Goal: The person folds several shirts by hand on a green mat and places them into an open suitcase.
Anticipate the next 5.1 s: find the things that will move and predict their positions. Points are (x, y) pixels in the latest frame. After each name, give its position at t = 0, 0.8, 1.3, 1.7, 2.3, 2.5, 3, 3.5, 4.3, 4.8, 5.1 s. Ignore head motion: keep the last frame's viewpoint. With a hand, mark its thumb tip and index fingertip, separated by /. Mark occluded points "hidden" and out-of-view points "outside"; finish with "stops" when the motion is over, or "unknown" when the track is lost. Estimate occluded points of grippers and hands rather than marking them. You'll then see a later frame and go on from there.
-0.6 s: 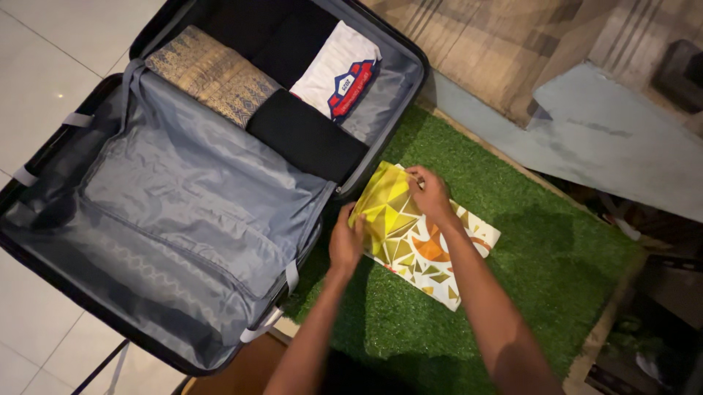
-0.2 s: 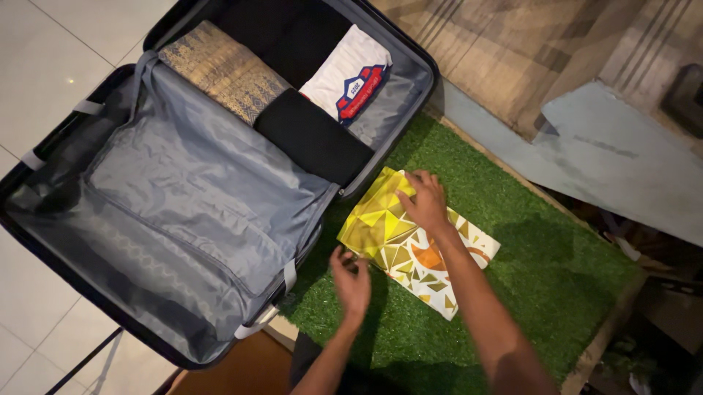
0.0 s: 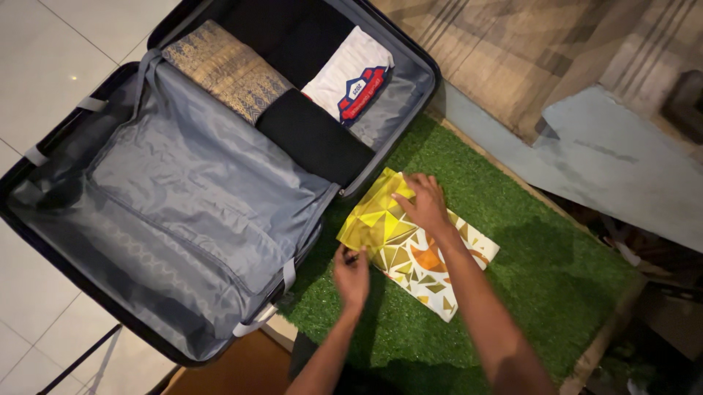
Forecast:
yellow and white patterned shirt: (414, 242) (418, 250) (421, 231) (493, 170) (417, 275) (416, 273) (416, 275) (419, 279) (416, 268) (422, 251) (428, 253)
left hand: (364, 250)/(348, 242) (382, 246)/(379, 244) (384, 208)/(385, 203) (455, 168)/(458, 162) (386, 293)/(388, 286) (387, 275)/(386, 275) (383, 271)/(372, 280) (393, 295)/(384, 271) (376, 278)/(385, 265) (397, 227)/(387, 226) (410, 232)/(400, 215)
right hand: (395, 196)/(405, 176) (404, 209)/(410, 186) (434, 192)/(429, 181) (539, 183)/(528, 173) (439, 315)/(433, 308) (449, 298)/(437, 301) (451, 288)/(440, 297) (444, 298)/(462, 294) (440, 302)/(437, 288) (459, 251)/(458, 255) (463, 247)/(475, 246)

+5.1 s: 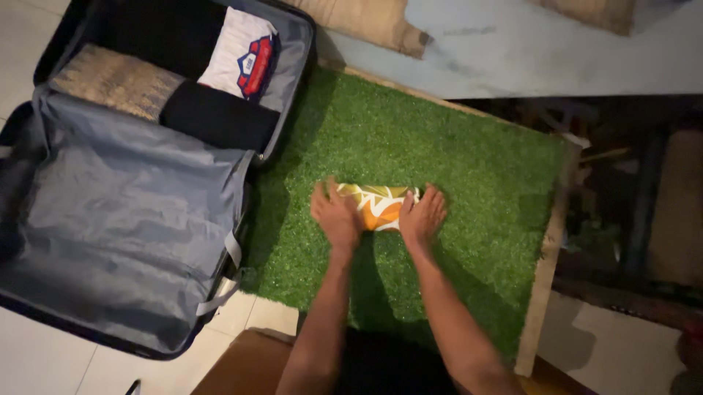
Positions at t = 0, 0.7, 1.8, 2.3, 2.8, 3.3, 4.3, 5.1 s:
yellow and white patterned shirt: (378, 207) (384, 202) (385, 203) (384, 213) (379, 246) (346, 280) (239, 179) (262, 62)
left hand: (353, 193)/(339, 181) (382, 203)/(372, 173) (393, 204)/(383, 175) (387, 211)/(380, 193) (365, 234)/(363, 228) (330, 272)/(314, 251) (203, 211)/(215, 200) (256, 91)/(245, 82)
right hand: (408, 190)/(422, 185) (396, 191)/(402, 171) (401, 192)/(409, 170) (437, 230)/(443, 215) (412, 262)/(397, 251) (362, 250)/(349, 244) (258, 145)/(261, 138) (266, 26)/(259, 18)

